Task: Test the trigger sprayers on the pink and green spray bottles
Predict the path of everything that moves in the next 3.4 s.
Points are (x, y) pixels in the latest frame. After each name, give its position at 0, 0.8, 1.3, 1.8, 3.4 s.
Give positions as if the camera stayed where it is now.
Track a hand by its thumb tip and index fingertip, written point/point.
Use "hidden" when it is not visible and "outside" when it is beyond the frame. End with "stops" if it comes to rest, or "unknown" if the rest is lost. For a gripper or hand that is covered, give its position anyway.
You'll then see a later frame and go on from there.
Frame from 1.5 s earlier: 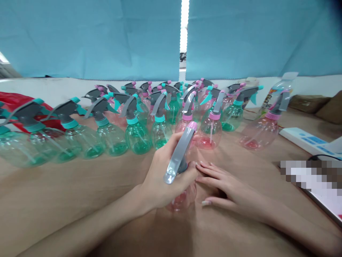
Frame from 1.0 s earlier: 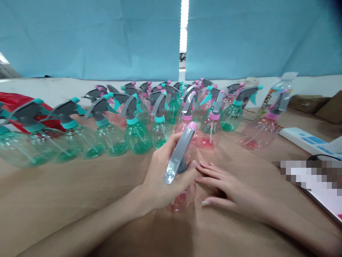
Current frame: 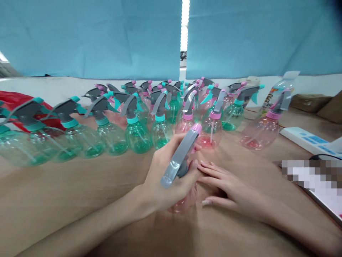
pink spray bottle: (182, 183) (183, 182) (201, 181) (257, 168) (237, 126)
pink spray bottle: (265, 128) (265, 128) (265, 128) (265, 128) (269, 120)
left hand: (196, 161)/(197, 145) (198, 160)/(196, 138) (215, 157)/(212, 134) (297, 158)/(269, 127) (219, 168)/(222, 159)
right hand: (206, 205)/(192, 178) (205, 204)/(193, 177) (211, 210)/(197, 165) (250, 178)/(245, 151) (232, 128)/(241, 117)

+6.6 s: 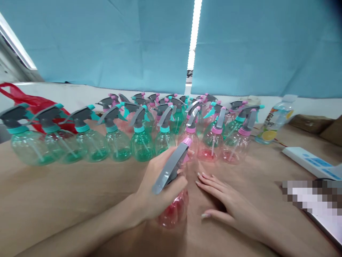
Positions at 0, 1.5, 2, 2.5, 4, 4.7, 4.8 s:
left hand: (181, 175)/(187, 169) (181, 177)/(186, 165) (181, 179)/(190, 160) (181, 178)/(191, 160) (178, 177)/(184, 167) (179, 177)/(189, 158) (179, 176)/(188, 159)

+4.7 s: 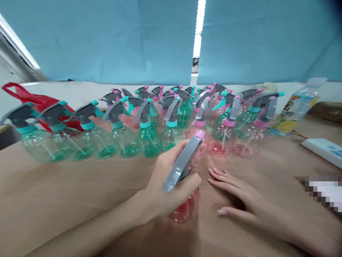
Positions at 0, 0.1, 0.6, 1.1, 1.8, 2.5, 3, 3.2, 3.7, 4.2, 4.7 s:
left hand: (192, 175)/(201, 153) (191, 174)/(201, 155) (192, 176)/(201, 156) (192, 175)/(195, 165) (192, 173)/(193, 166) (192, 172)/(196, 163) (191, 171)/(197, 161) (191, 173)/(195, 162) (192, 173)/(196, 162) (194, 173)/(198, 162) (192, 171)/(196, 165)

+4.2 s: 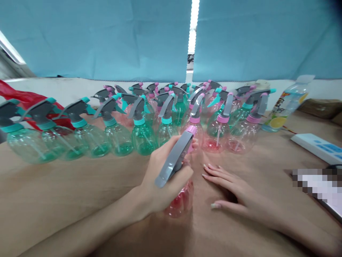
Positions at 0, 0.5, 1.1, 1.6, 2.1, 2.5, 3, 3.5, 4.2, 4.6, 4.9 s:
left hand: (186, 169)/(191, 158) (185, 167)/(188, 160) (186, 169)/(190, 155) (186, 167)/(190, 155) (186, 167)/(191, 154) (186, 165)/(191, 154) (186, 169)/(187, 166) stops

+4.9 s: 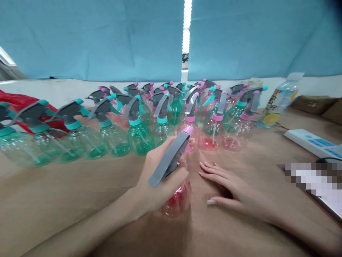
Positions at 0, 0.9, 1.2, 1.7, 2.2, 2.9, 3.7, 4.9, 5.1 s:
pink spray bottle: (176, 186) (177, 185) (177, 186) (196, 186) (263, 179) (268, 128) (265, 134) stops
green spray bottle: (15, 146) (15, 146) (15, 146) (15, 146) (15, 146) (15, 146) (15, 146) (22, 156) outside
left hand: (181, 167)/(180, 163) (184, 168)/(187, 160) (183, 167)/(187, 159) (207, 163)/(208, 152) (328, 168)/(286, 128) (255, 188)/(250, 167) (194, 186)/(201, 179) (27, 143)/(24, 139) (13, 152)/(11, 146)
right hand: (210, 203)/(199, 173) (210, 203)/(199, 173) (209, 203)/(198, 173) (215, 216)/(202, 169) (263, 186)/(258, 158) (263, 132)/(265, 122) (248, 178)/(243, 157) (32, 206)/(22, 203) (35, 205)/(24, 203)

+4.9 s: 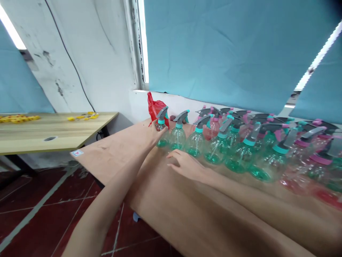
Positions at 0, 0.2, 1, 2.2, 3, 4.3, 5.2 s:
green spray bottle: (162, 131) (158, 133) (273, 214) outside outside outside outside
left hand: (164, 125)/(161, 122) (161, 128)/(158, 124) (279, 212)/(251, 175) outside outside outside outside
right hand: (171, 165)/(166, 160) (173, 165)/(168, 160) (250, 230)/(232, 175) (341, 235)/(309, 199) (308, 213)/(289, 191) stops

